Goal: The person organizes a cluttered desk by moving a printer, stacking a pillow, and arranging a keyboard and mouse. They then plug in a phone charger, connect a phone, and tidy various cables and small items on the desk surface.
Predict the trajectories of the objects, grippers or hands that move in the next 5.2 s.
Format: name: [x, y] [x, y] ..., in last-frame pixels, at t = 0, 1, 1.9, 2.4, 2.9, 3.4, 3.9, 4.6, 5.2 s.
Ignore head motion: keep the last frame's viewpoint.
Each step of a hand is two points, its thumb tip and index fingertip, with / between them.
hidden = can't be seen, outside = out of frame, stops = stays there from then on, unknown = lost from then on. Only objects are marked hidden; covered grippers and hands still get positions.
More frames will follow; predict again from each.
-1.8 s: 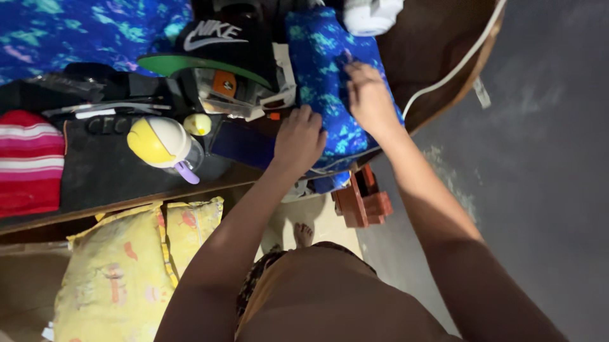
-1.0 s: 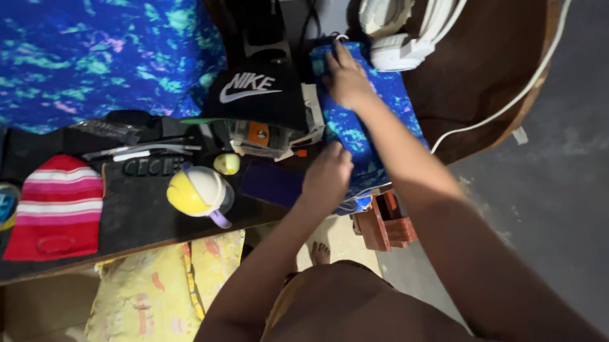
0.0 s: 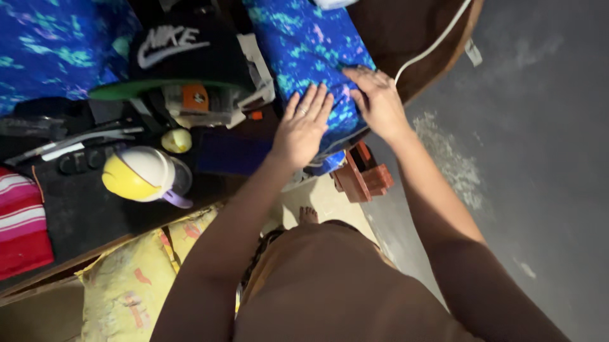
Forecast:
small blue patterned cloth: [314, 59] [313, 53] [327, 72] [323, 77] [326, 70] stops
black Nike cap: [176, 52] [176, 52] [176, 52] [176, 52] [176, 52] [176, 52] [174, 58] [174, 90] [159, 81]
left hand: [326, 127]/[329, 95] [339, 111]/[325, 79] [319, 129]/[310, 124] [314, 129]/[306, 124] [289, 153]/[279, 149] [261, 170]/[252, 166] [253, 170]/[239, 167] [221, 217]/[196, 214] [226, 261]/[212, 256]
right hand: [349, 94]/[346, 74] [355, 93]/[358, 76] [394, 98]/[396, 94] [397, 97]/[395, 92] [291, 98]/[285, 85] [226, 96]/[217, 55] [221, 91]/[207, 57] [202, 156]/[195, 152] [194, 77]/[191, 59]

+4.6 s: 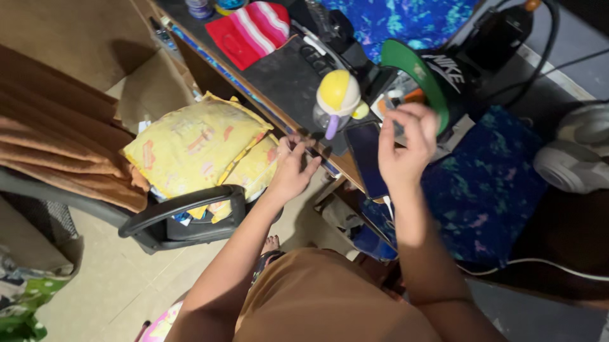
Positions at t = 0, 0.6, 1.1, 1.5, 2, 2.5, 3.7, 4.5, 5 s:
black Nike cap: [433, 78] [425, 69] [470, 39] [325, 63] [212, 92] [280, 41] [276, 60] stops
small plastic box of grooming items: [400, 103] [400, 103] [400, 103] [400, 103] [400, 103] [400, 103] [398, 131] [308, 165] [294, 152]
clear plastic box lid: hidden hidden hidden hidden hidden hidden [403, 147] [362, 152] [321, 161]
left hand: [318, 161]/[313, 143] [283, 181]/[282, 169] [349, 168]/[355, 163] [305, 145]/[309, 110] [201, 138]/[206, 124] [262, 72]/[252, 75] [371, 121]/[375, 121] [286, 152]/[303, 159] [268, 143]/[288, 146]
right hand: [385, 119]/[388, 112] [439, 89]/[451, 81] [483, 106]/[489, 95] [347, 135]/[344, 131] [263, 169]/[260, 151] [352, 152]/[352, 143] [390, 162]/[415, 100] [382, 154]/[365, 130] [336, 155]/[299, 149]

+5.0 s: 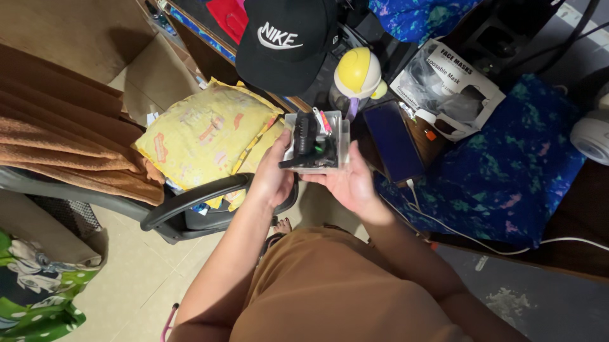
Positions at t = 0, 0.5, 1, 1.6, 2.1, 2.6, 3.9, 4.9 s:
small plastic box of grooming items: [312, 140] [321, 146] [312, 148] [307, 154] [309, 147] [303, 140] [316, 136] [318, 133]
clear plastic box lid: [341, 147] [346, 146] [334, 149] [327, 156] [332, 147] hidden hidden hidden
left hand: [284, 132]/[305, 134] [291, 137]/[309, 134] [281, 138]/[300, 137] [280, 138]/[297, 137] [281, 138]/[294, 133] [280, 140]/[280, 127] [306, 156]/[292, 130] [301, 142]/[299, 122]
right hand: [357, 141]/[317, 136] [355, 139]/[324, 138] [344, 144]/[320, 143] [334, 177]/[327, 129] [326, 179]/[324, 121] [328, 176]/[328, 134] [314, 164]/[316, 162] [336, 149]/[336, 135]

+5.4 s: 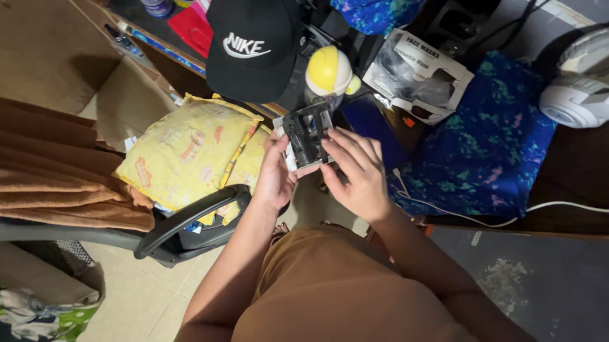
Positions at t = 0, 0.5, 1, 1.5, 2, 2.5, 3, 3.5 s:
small plastic box of grooming items: [306, 136] [292, 176] [242, 293] outside outside outside outside outside
left hand: [283, 136]/[288, 126] [265, 175]/[268, 161] [219, 313]/[215, 293] outside outside outside outside outside
right hand: [325, 164]/[326, 141] [335, 171]/[328, 166] [248, 247]/[260, 249] [180, 319]/[182, 317] [50, 309]/[64, 303] outside outside outside

